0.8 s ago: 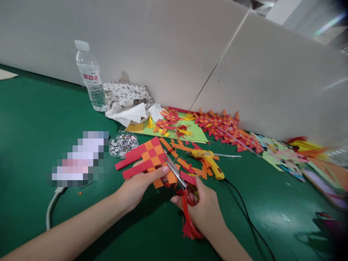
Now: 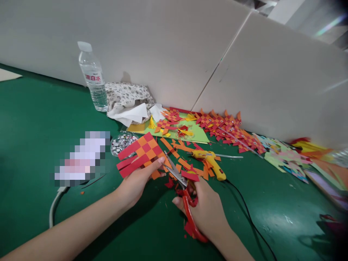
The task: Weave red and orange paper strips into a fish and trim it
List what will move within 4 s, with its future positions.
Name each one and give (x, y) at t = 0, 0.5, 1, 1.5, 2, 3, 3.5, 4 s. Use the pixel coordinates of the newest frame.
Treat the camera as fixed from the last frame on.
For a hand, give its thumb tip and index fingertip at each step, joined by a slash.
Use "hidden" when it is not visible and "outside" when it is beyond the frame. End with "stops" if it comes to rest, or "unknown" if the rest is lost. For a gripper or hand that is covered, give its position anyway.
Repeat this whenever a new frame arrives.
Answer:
left hand: (164, 157)/(166, 159) (166, 163)/(166, 159) (168, 165)/(168, 160) (166, 162)/(166, 159) (164, 160)/(164, 161) (166, 161)/(168, 161) (164, 159)/(164, 158) (169, 166)/(170, 158)
right hand: (177, 195)/(185, 183) (180, 195)/(187, 186) (177, 194)/(186, 186) (177, 195)/(187, 191) (174, 195)/(190, 198) (175, 196)/(185, 182) (182, 190)/(187, 177) (177, 192)/(184, 178)

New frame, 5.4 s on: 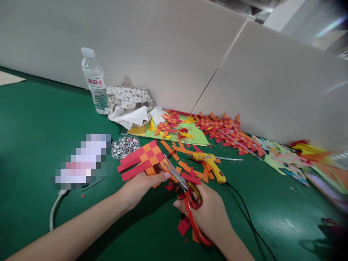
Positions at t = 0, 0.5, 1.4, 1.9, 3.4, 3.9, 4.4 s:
red and orange woven paper fish: (151, 158) (151, 156) (151, 156) (152, 156) (158, 159) (158, 159) (160, 159)
left hand: (171, 172)/(173, 163) (167, 167)/(168, 162) (167, 165)/(168, 163) (168, 165)/(167, 164) (169, 167)/(167, 166) (173, 169)/(170, 165) (174, 169)/(173, 160)
right hand: (175, 200)/(184, 187) (177, 197)/(185, 186) (176, 199)/(185, 193) (176, 199)/(192, 203) (176, 197)/(191, 201) (178, 195)/(191, 193) (181, 195)/(193, 195)

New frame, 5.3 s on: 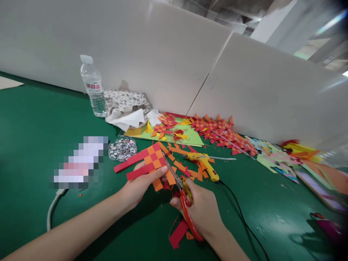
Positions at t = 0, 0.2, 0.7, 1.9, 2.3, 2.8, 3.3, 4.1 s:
red and orange woven paper fish: (154, 158) (153, 158) (154, 154) (176, 173) (167, 166) (165, 179) (170, 204) (155, 159)
scissors with red and yellow handles: (182, 190) (181, 189) (204, 178) (208, 178) (214, 180) (194, 187) (196, 186) (206, 185)
left hand: (166, 167)/(166, 166) (165, 166)/(163, 165) (163, 165)/(161, 171) (162, 170)/(157, 167) (161, 163)/(158, 164) (161, 168)/(159, 174) (169, 191)/(171, 195) (152, 153)/(148, 152)
right hand: (171, 195)/(186, 196) (172, 192)/(186, 197) (190, 181)/(194, 197) (179, 185)/(190, 182) (189, 178)/(195, 178) (173, 192)/(185, 187) (174, 191)/(186, 185) (186, 183)/(196, 182)

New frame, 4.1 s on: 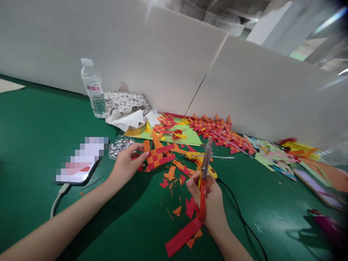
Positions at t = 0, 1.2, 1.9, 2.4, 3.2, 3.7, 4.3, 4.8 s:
red and orange woven paper fish: (154, 157) (167, 182) (167, 183) (166, 182) (166, 182) (165, 183) (166, 185) (167, 188)
scissors with red and yellow handles: (203, 181) (182, 186) stops
left hand: (151, 152)/(147, 151) (164, 168)/(169, 170) (164, 167)/(167, 169) (163, 167)/(166, 170) (163, 168)/(167, 170) (164, 169)/(166, 173) (165, 168)/(165, 173) (168, 172)/(170, 177)
right hand: (184, 180)/(194, 179) (174, 193)/(184, 184) (172, 193)/(185, 189) (171, 192)/(185, 190) (171, 193)/(184, 188) (173, 191)/(184, 187) (173, 193)/(185, 191) (173, 191)/(186, 192)

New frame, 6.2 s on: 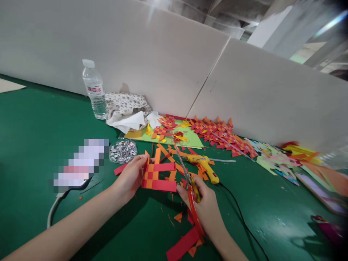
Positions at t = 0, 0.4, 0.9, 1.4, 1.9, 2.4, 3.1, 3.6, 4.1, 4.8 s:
red and orange woven paper fish: (152, 175) (151, 174) (151, 172) (155, 177) (159, 188) (158, 188) (158, 189) (159, 181) (162, 180) (161, 185)
scissors with red and yellow handles: (190, 184) (191, 184) (186, 186) (188, 187) (182, 189) (182, 189) (183, 189) (194, 187) (183, 185) (182, 188)
left hand: (149, 157)/(150, 158) (149, 157)/(151, 159) (152, 156)/(152, 157) (162, 162)/(159, 163) (168, 170)/(165, 172) (168, 170)/(166, 171) (169, 177)/(167, 178) (162, 166)/(155, 165) (165, 166)/(158, 166) (165, 169)/(160, 168)
right hand: (177, 187)/(188, 192) (179, 186)/(188, 190) (176, 191)/(191, 196) (176, 192)/(190, 193) (174, 195)/(184, 190) (174, 193)/(188, 197) (176, 192)/(188, 197) (179, 188)/(193, 191) (175, 190)/(186, 190) (175, 194)/(186, 193)

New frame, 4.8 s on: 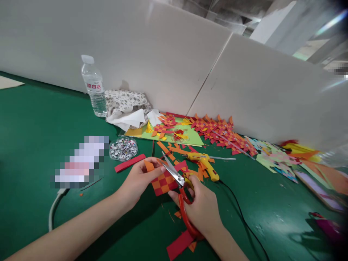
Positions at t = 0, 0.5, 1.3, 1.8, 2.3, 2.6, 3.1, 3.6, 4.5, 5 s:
red and orange woven paper fish: (162, 182) (161, 183) (162, 185) (162, 186) (155, 178) (158, 181) (157, 185) (157, 187) (155, 174) (156, 179)
scissors with red and yellow handles: (182, 185) (183, 185) (183, 188) (182, 188) (191, 181) (184, 184) (183, 185) (184, 186) (185, 182) (182, 184)
left hand: (165, 166)/(161, 165) (167, 166)/(163, 166) (168, 168)/(168, 168) (169, 170)/(167, 169) (165, 163)/(163, 166) (167, 168)/(166, 170) (169, 169)/(168, 172) (170, 170)/(169, 174) (162, 159)/(160, 161) (166, 163)/(165, 165)
right hand: (176, 191)/(187, 190) (175, 190)/(186, 187) (174, 193)/(187, 194) (174, 192)/(187, 195) (180, 185)/(192, 184) (175, 190)/(187, 190) (174, 191)/(185, 189) (175, 189)/(190, 195) (176, 187)/(190, 190) (176, 189)/(184, 186)

